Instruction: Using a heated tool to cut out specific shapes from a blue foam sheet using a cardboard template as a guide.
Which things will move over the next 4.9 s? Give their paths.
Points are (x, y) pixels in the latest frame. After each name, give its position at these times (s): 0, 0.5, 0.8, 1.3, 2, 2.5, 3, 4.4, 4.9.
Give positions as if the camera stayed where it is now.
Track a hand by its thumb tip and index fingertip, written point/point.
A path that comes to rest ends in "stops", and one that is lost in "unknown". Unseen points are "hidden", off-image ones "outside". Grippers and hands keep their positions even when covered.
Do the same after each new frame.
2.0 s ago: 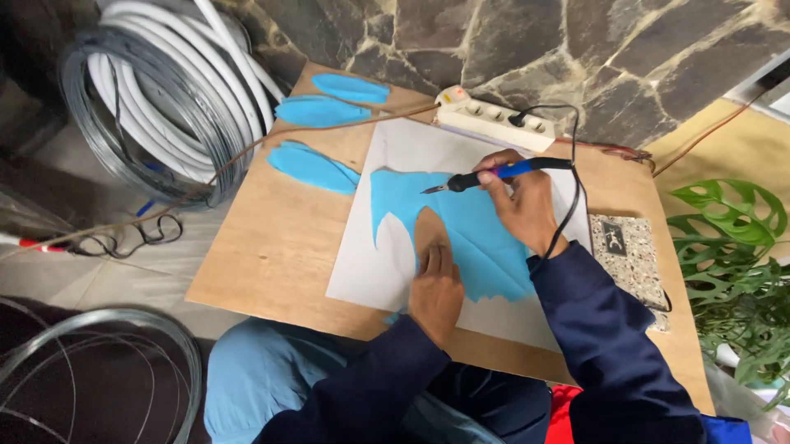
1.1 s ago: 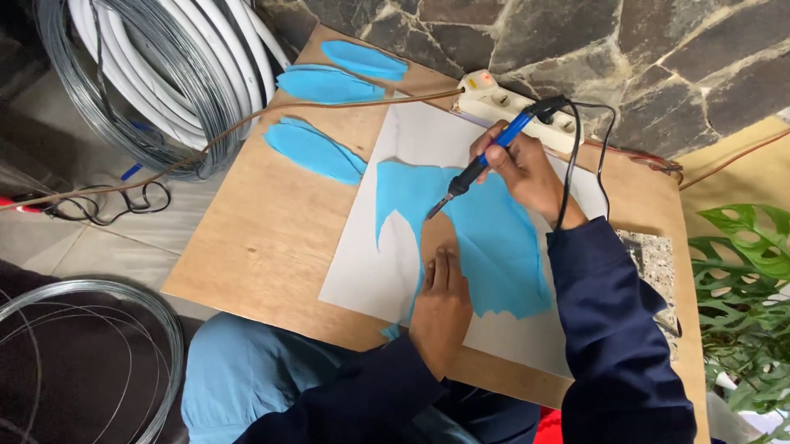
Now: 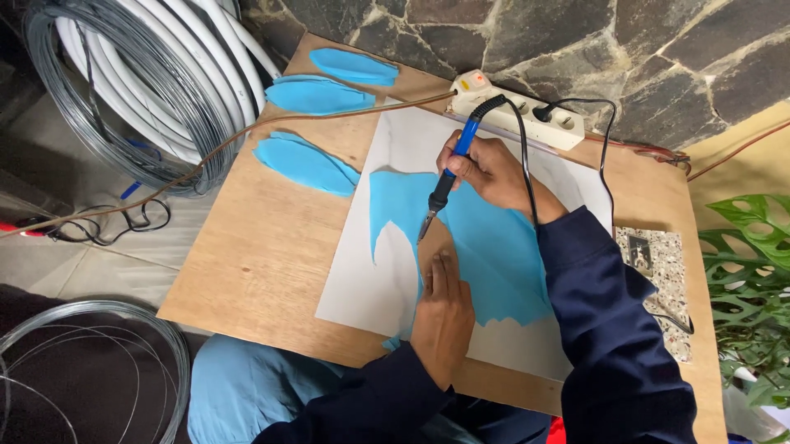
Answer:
blue and black soldering iron: (453, 165) (457, 157) (461, 150) (470, 145) (479, 141) (506, 149) (484, 214) (443, 265) (445, 275)
left hand: (465, 297)/(453, 274) (463, 310)/(452, 279) (462, 312)/(452, 282) (458, 311)/(452, 284) (459, 311)/(451, 285) (455, 313)/(450, 283) (454, 300)/(453, 290) (452, 311)/(451, 302) (456, 318)/(452, 305)
right hand: (451, 161)/(442, 168) (454, 149)/(447, 154) (459, 142)/(452, 148) (468, 137)/(460, 142) (478, 131)/(470, 139) (515, 141)/(495, 144) (470, 213)/(477, 206) (423, 260)/(436, 259) (427, 268)/(439, 266)

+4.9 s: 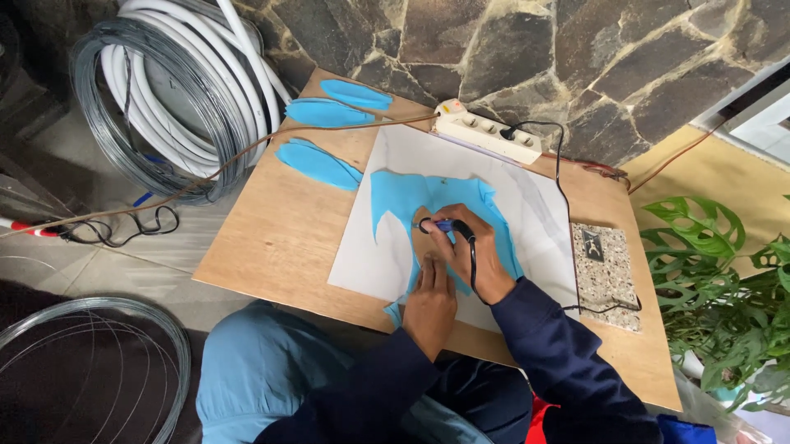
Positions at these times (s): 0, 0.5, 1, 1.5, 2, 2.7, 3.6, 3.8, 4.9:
blue and black soldering iron: (439, 226) (442, 242) (443, 256) (449, 266) (450, 270) (440, 250) (451, 265) (468, 265) (605, 266)
left hand: (446, 283)/(443, 272) (447, 293)/(445, 278) (451, 302)/(446, 269) stops
right hand: (426, 220)/(434, 220) (426, 238)/(436, 237) (427, 253)/(437, 251) (434, 260)/(443, 260) (436, 264)/(445, 264) (422, 244)/(434, 244) (436, 259)/(447, 262) (461, 264)/(469, 264) (635, 296)/(606, 261)

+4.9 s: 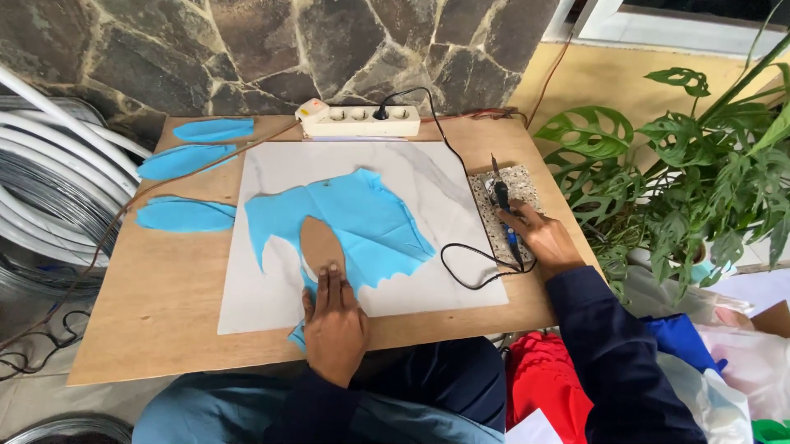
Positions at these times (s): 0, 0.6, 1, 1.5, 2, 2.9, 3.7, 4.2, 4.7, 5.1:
petal-shaped cardboard template: (323, 257) (323, 257) (323, 257) (323, 257) (324, 259) (329, 257) (346, 306) (385, 316) (368, 324) (360, 333)
large blue foam sheet: (352, 224) (352, 224) (344, 215) (351, 203) stops
single blue foam petal: hidden hidden hidden hidden hidden (352, 291) (341, 301) (226, 246) (109, 220) (168, 214)
left hand: (355, 307)/(343, 273) (357, 307)/(345, 281) (299, 278)/(298, 255) (293, 229)/(292, 207) (313, 272)/(314, 249) (304, 263)/(301, 240) (340, 322)/(340, 313) (200, 275)/(196, 269) (125, 248)/(120, 233) (187, 226)/(169, 216)
right hand: (541, 230)/(500, 208) (342, 281)/(315, 270) (322, 271)/(314, 263) (321, 268)/(313, 258) (327, 262)/(314, 253) (334, 273)/(340, 240) (358, 291)/(348, 297) (402, 304)/(390, 291) (395, 311)/(383, 304) (391, 316)/(377, 306)

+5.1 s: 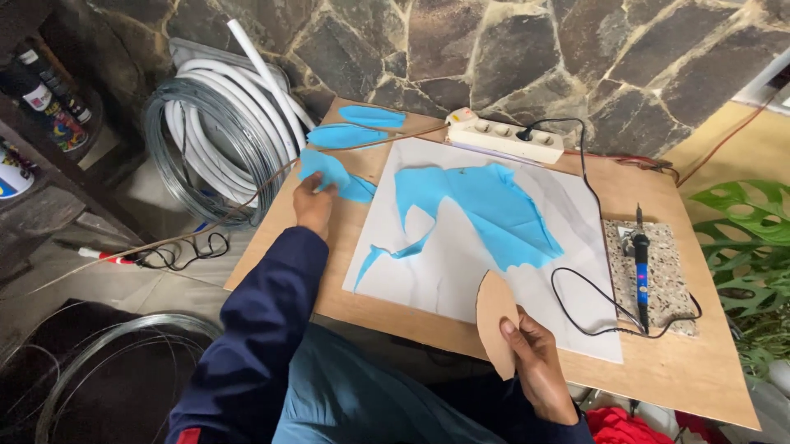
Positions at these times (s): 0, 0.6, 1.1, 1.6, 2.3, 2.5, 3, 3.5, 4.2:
petal-shaped cardboard template: (497, 322) (469, 285) (483, 289) stops
single blue foam petal: (323, 171) (346, 182) (344, 180) hidden hidden hidden hidden hidden hidden
stack of blue foam petals: (349, 186) (349, 186) (343, 192) (321, 173) (437, 292) (441, 294) (442, 291) (440, 288) (447, 295)
left hand: (335, 186)/(321, 174) (344, 196)/(349, 162) (344, 206)/(340, 163) (331, 172)/(322, 158) (431, 272)/(432, 281) (434, 277)/(427, 277) (426, 274)/(429, 276) (425, 279)/(420, 275) (442, 275)/(442, 274)
right hand: (505, 322)/(488, 308) (476, 284)/(485, 271) (475, 288)/(488, 270) (469, 294)/(479, 273) (454, 284)/(447, 278) (461, 285)/(461, 270) (460, 291)/(470, 272) (464, 290)/(481, 279) (460, 286)/(463, 261)

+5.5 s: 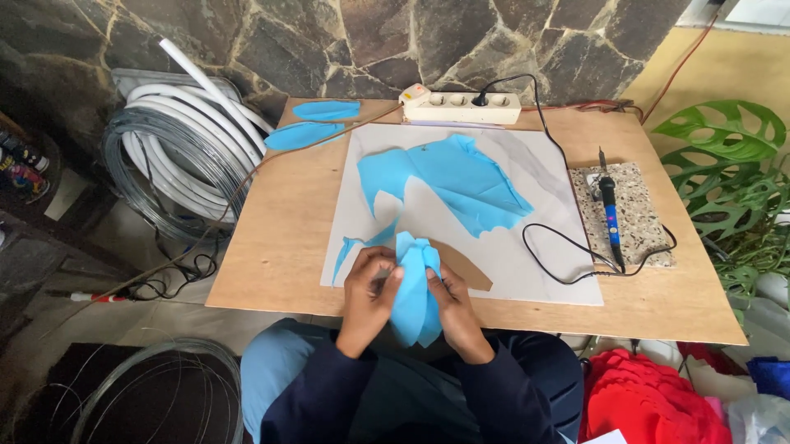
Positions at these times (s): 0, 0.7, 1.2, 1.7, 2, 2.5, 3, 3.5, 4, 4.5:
petal-shaped cardboard template: (457, 264) (457, 264) (439, 251) (471, 295) (526, 273) (423, 228) stops
large blue foam sheet: (448, 178) (448, 178) (448, 178) (450, 178) (420, 209) (410, 208) stops
stack of blue foam petals: (416, 290) (367, 258) (287, 179) stops
left hand: (399, 264)/(395, 276) (355, 244)/(359, 242) (341, 178)/(343, 153) (466, 195)/(451, 173) (431, 254)/(430, 201) (418, 270)/(404, 187) (414, 266)/(412, 200) (412, 265)/(409, 211) stops
right hand: (431, 263)/(409, 261) (435, 276)/(431, 257) (447, 270)/(460, 246) (483, 306)/(486, 305) (524, 285)/(529, 279) (425, 236)/(437, 204) (430, 243)/(432, 212) (425, 247)/(427, 230) stops

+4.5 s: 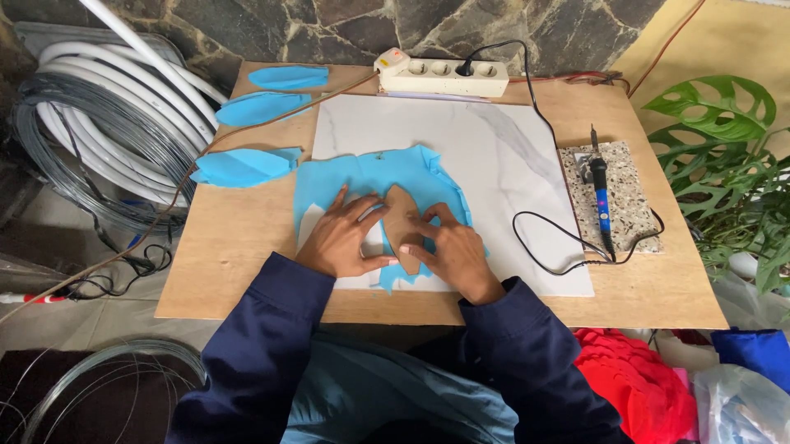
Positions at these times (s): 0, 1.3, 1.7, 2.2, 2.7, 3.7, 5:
blue and black soldering iron: (601, 189) (601, 189) (601, 189) (610, 189) (519, 198) (458, 194) (467, 225)
left hand: (392, 263)/(390, 210) (405, 253)/(399, 220) (406, 252)/(400, 223) (407, 251)/(401, 218) (408, 253)/(399, 218) (406, 254)/(405, 221) (404, 255)/(403, 228)
right hand: (410, 248)/(409, 224) (444, 256)/(433, 237) (643, 205)/(628, 194) (619, 201)/(609, 187) (517, 204)/(513, 184) (449, 198)/(452, 188) (459, 222)/(458, 219)

